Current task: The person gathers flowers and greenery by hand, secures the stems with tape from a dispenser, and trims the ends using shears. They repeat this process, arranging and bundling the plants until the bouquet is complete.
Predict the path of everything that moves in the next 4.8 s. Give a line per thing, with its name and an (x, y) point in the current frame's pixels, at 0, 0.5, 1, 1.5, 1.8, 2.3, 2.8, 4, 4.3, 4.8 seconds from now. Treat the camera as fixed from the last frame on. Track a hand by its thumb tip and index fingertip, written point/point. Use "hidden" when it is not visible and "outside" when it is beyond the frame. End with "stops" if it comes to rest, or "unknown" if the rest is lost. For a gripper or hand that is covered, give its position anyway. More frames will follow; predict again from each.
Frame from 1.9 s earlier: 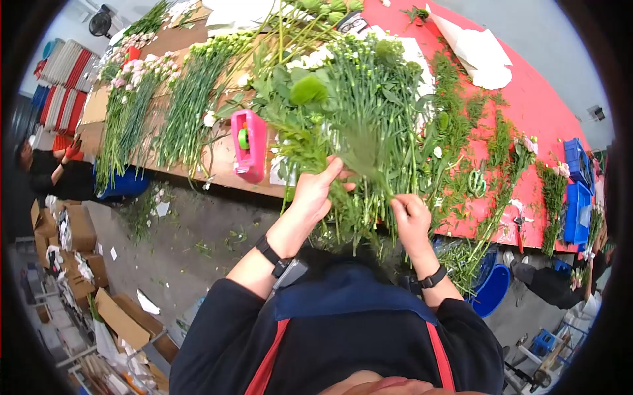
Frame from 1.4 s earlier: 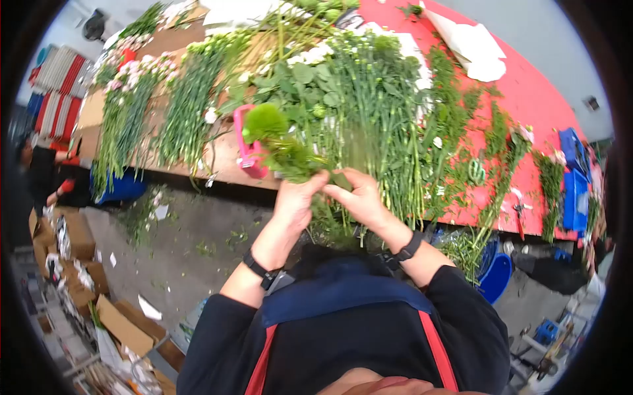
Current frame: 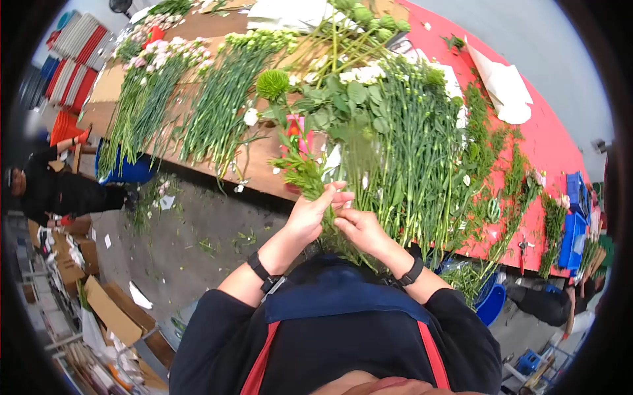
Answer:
mixed bouquet with green pompom flower: (312, 183) (331, 164) (348, 171) (309, 172) (305, 169) (332, 160) (342, 165) (318, 159) (288, 150) (223, 149)
left hand: (331, 186)/(341, 183) (345, 161)/(354, 171) (363, 170)/(371, 169) (324, 182)/(336, 183) (316, 182)/(327, 181) (341, 174)/(349, 176) (354, 176)/(364, 178) (336, 168)/(342, 159) (309, 162)/(312, 148) (229, 161)/(239, 151)
right hand: (337, 223)/(336, 219) (408, 163)/(417, 167) (408, 196)/(416, 185) (399, 174)/(400, 175) (412, 168)/(418, 171) (426, 197)/(430, 198) (418, 159)/(425, 167) (355, 220)/(358, 216) (331, 209)/(334, 207) (249, 205)/(253, 200)

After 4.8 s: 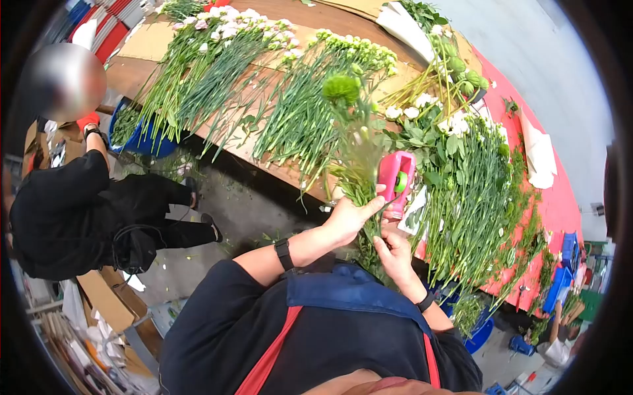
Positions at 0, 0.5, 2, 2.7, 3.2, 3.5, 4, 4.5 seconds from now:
mixed bouquet with green pompom flower: (358, 178) (317, 150) (358, 144) (375, 160) (358, 129) (339, 116) (325, 97) (350, 92)
white rose stem: hidden (447, 148) (451, 152) (410, 125) (378, 107) (344, 94) (327, 77) (357, 76)
green lotus pod stem: hidden hidden hidden hidden hidden (452, 81) (462, 95) (411, 79)
left hand: (380, 199)/(384, 188) (337, 164)/(335, 189) (377, 151)/(376, 166) (401, 174)/(401, 170) (378, 166)/(383, 166) (367, 141)/(372, 155) (346, 114)/(345, 128) (370, 107)/(367, 122)
right hand: (374, 241)/(376, 236) (397, 200)/(397, 199) (444, 165)/(450, 168) (404, 155)/(403, 158) (373, 139)/(377, 146) (432, 85)/(431, 87) (465, 100)/(468, 104) (419, 142)/(424, 139)

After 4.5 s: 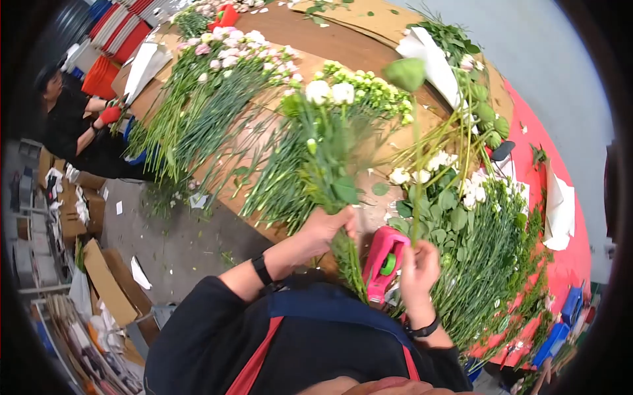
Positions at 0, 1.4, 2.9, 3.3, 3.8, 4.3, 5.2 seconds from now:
mixed bouquet with green pompom flower: (331, 183) (157, 166) (119, 183) (113, 216) (111, 202) (127, 165) (183, 177)
green lotus pod stem: (415, 163) (149, 156) hidden hidden hidden hidden hidden
pink lisianthus stem: hidden hidden (138, 120) (169, 103) (159, 110) (183, 131) (162, 165)
left hand: (351, 207)/(348, 220) (162, 176)/(171, 178) (128, 185)/(131, 193) (122, 215)/(126, 219) (117, 202)/(122, 207) (134, 174)/(137, 179) (190, 203)/(196, 207)
right hand: (406, 248)/(413, 244) (192, 210)/(194, 208) (144, 146)/(148, 151) (166, 105)/(169, 106) (166, 103)/(169, 103) (206, 190)/(207, 184) (199, 240)/(205, 224)

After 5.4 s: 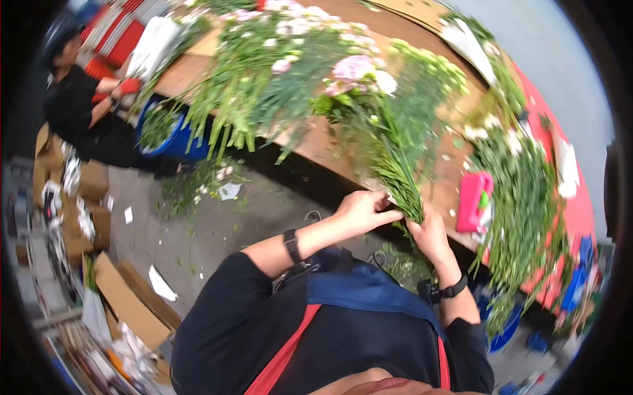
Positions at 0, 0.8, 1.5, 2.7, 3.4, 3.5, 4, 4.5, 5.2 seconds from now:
mixed bouquet with green pompom flower: (388, 153) (461, 244) (466, 252) (495, 302) (533, 276) (545, 278) (558, 271) (555, 273) (545, 300)
bundle of pink flowers and greenery: hidden hidden hidden (547, 269) (547, 269) (547, 269) (547, 269) (560, 272) (548, 287)
left hand: (392, 214)/(388, 205) (468, 256)/(467, 243) (481, 267)/(477, 257) (492, 297)/(474, 310) (528, 316)/(530, 306) (544, 317)/(548, 310) (555, 284)/(553, 284) (553, 290)/(552, 284) (545, 310)/(545, 303)
right hand: (410, 220)/(415, 208) (491, 233)/(487, 236) (480, 252)/(481, 247) (480, 296)/(490, 285) (512, 325)/(519, 318) (523, 318)/(528, 312) (554, 280)/(552, 281) (550, 293)/(552, 292) (540, 319)/(541, 311)

